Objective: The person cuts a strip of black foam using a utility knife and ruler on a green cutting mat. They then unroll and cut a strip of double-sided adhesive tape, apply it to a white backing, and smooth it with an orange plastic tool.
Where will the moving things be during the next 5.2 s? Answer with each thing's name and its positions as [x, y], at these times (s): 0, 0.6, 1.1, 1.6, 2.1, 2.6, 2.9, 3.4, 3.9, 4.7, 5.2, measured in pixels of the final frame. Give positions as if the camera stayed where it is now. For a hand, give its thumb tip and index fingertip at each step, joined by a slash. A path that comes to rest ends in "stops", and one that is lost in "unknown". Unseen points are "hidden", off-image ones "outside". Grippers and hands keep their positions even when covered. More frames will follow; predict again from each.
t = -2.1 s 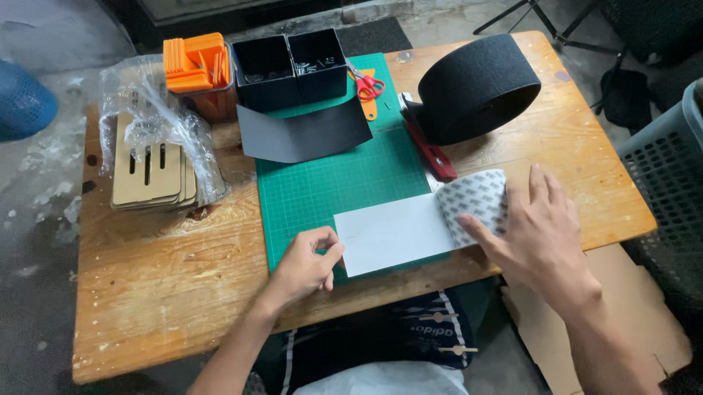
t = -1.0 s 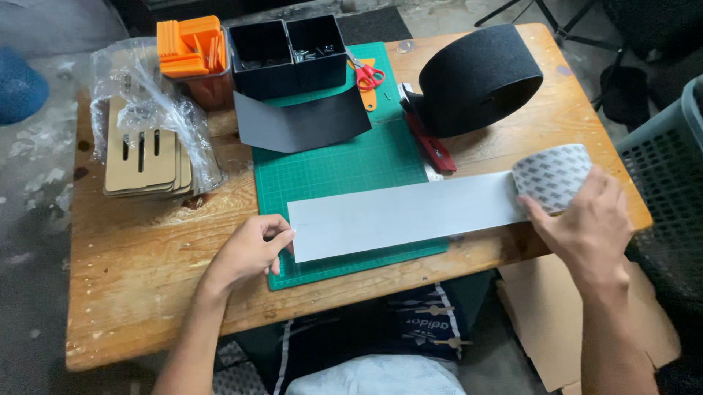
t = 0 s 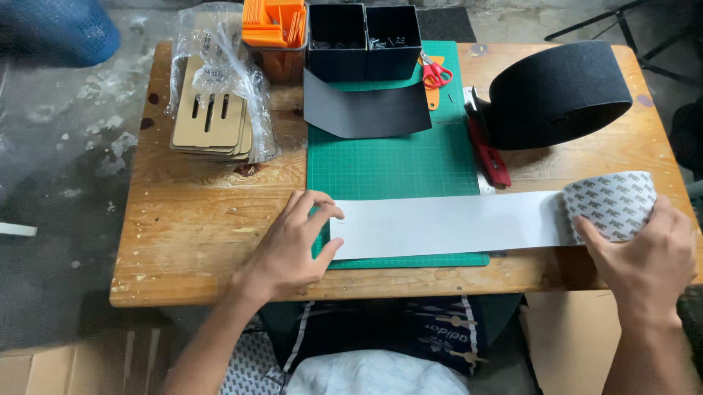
roll of white double-sided tape with patterned backing: [610, 205] [599, 204] [597, 202] [591, 202] [598, 206] [597, 206] [595, 209] [595, 210] [600, 209] [606, 208] [599, 200]
right hand: [587, 221]/[665, 199] [571, 222]/[646, 189] [568, 222]/[637, 191] [571, 220]/[635, 189] [573, 222]/[637, 197] [571, 223]/[637, 194] [570, 222]/[634, 193] [570, 223]/[635, 196] [572, 224]/[636, 199] [577, 222]/[641, 197] [576, 217]/[643, 189]

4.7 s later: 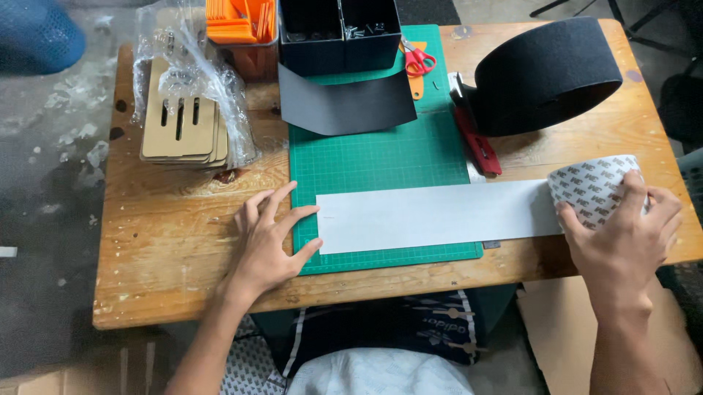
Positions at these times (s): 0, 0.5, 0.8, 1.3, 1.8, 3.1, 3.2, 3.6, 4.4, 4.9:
roll of white double-sided tape with patterned backing: [594, 192] [586, 184] [588, 184] [611, 193] [597, 181] [589, 186] [593, 188] [599, 188] [587, 183] [593, 186]

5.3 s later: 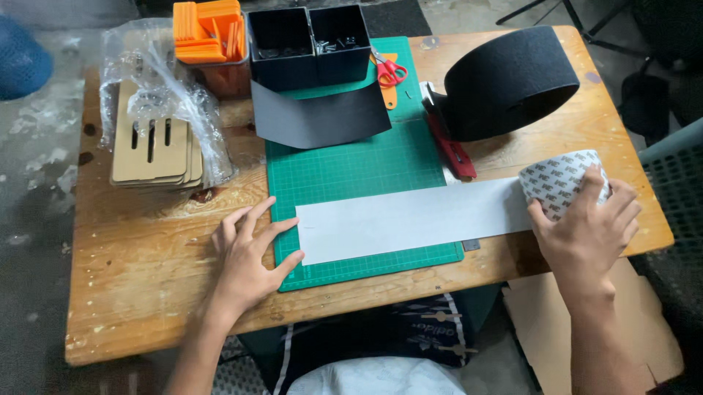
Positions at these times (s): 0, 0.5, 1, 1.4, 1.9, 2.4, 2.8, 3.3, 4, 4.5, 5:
roll of white double-sided tape with patterned backing: [561, 184] [559, 179] [557, 174] [555, 180] [548, 181] [555, 186] [554, 180] [572, 193] [559, 189] [555, 187] [554, 187]
red-handled scissors: [386, 68] [386, 68] [386, 68] [386, 68] [386, 68] [386, 68] [368, 60] [399, 19] [490, 303] [492, 295] [482, 293]
right hand: [531, 199]/[586, 169] [532, 200]/[588, 167] [532, 199]/[591, 164] [522, 195]/[590, 157] [503, 184]/[568, 143] [398, 99]/[406, 95] [380, 77]/[393, 66] [401, 24]/[414, 24] [484, 318]/[484, 331] [480, 311]/[492, 322] [470, 309]/[480, 320]

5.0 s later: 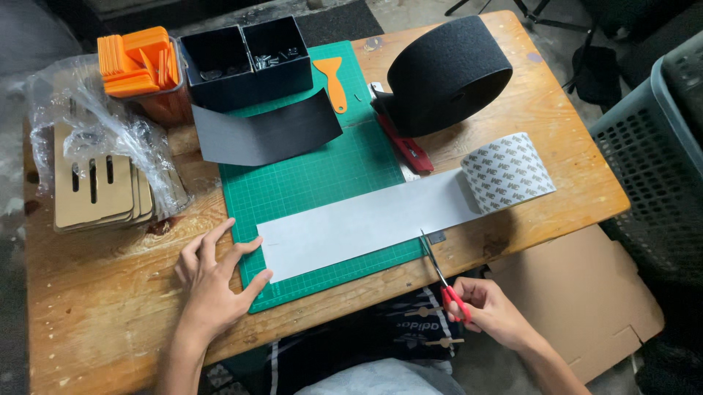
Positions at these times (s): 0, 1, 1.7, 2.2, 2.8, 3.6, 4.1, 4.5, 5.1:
roll of white double-sided tape with patterned backing: [507, 173] [497, 170] [490, 164] [492, 174] [494, 184] [499, 167] [481, 165] [480, 166] [461, 175]
red-handled scissors: [446, 286] [464, 299] [312, 52] [337, 89] [315, 87] stops
left hand: [269, 273]/[263, 247] [269, 274]/[264, 249] [268, 274]/[260, 246] [266, 272]/[259, 245] [244, 280]/[236, 241] [146, 304]/[139, 263] [90, 322]/[82, 282] [71, 327]/[47, 275] outside
right hand: [445, 303]/[456, 312] [478, 295]/[496, 291] [329, 87]/[339, 74] [337, 69]/[341, 71] [438, 204]/[478, 164] [501, 174]/[552, 153] [482, 176]/[533, 141] [485, 172]/[528, 149] [469, 178]/[507, 148]

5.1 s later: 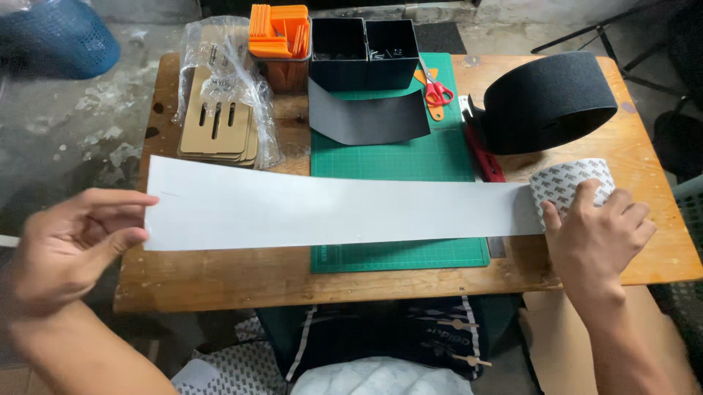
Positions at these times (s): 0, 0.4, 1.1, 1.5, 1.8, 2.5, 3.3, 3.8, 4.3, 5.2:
roll of white double-sided tape with patterned backing: [572, 193] [574, 195] [574, 196] [574, 195] [571, 193] [581, 195] [585, 194] [575, 192] [584, 195] [588, 200]
left hand: [128, 227]/[131, 192] [105, 202]/[145, 201] [224, 228]/[187, 240] [246, 238]/[213, 206] [279, 244]/[256, 247] [246, 238]/[222, 245] [236, 238]/[204, 239] [246, 243]/[219, 210] [250, 243]/[231, 210] [280, 250]/[306, 209]
right hand: [550, 207]/[601, 187] [548, 207]/[600, 187] [549, 211]/[598, 191] [550, 211]/[598, 191] [549, 209]/[595, 191] [567, 204]/[622, 187] [569, 203]/[613, 190] [553, 205]/[588, 196] [551, 215]/[597, 193] [355, 176]/[369, 198]

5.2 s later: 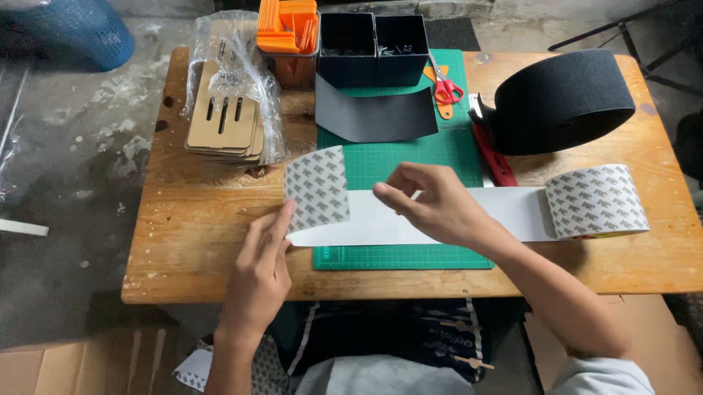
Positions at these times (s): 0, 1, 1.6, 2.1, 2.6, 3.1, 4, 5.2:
left hand: [280, 246]/[305, 206] [325, 229]/[333, 221] [331, 232]/[333, 226] [334, 234]/[334, 232] [337, 236]/[333, 234] stops
right hand: [355, 174]/[370, 196] [452, 201]/[457, 206] [462, 195]/[480, 209] [468, 193]/[486, 208] [469, 187]/[487, 202] [469, 185]/[487, 202] [471, 196]/[487, 210] [471, 201]/[489, 214]

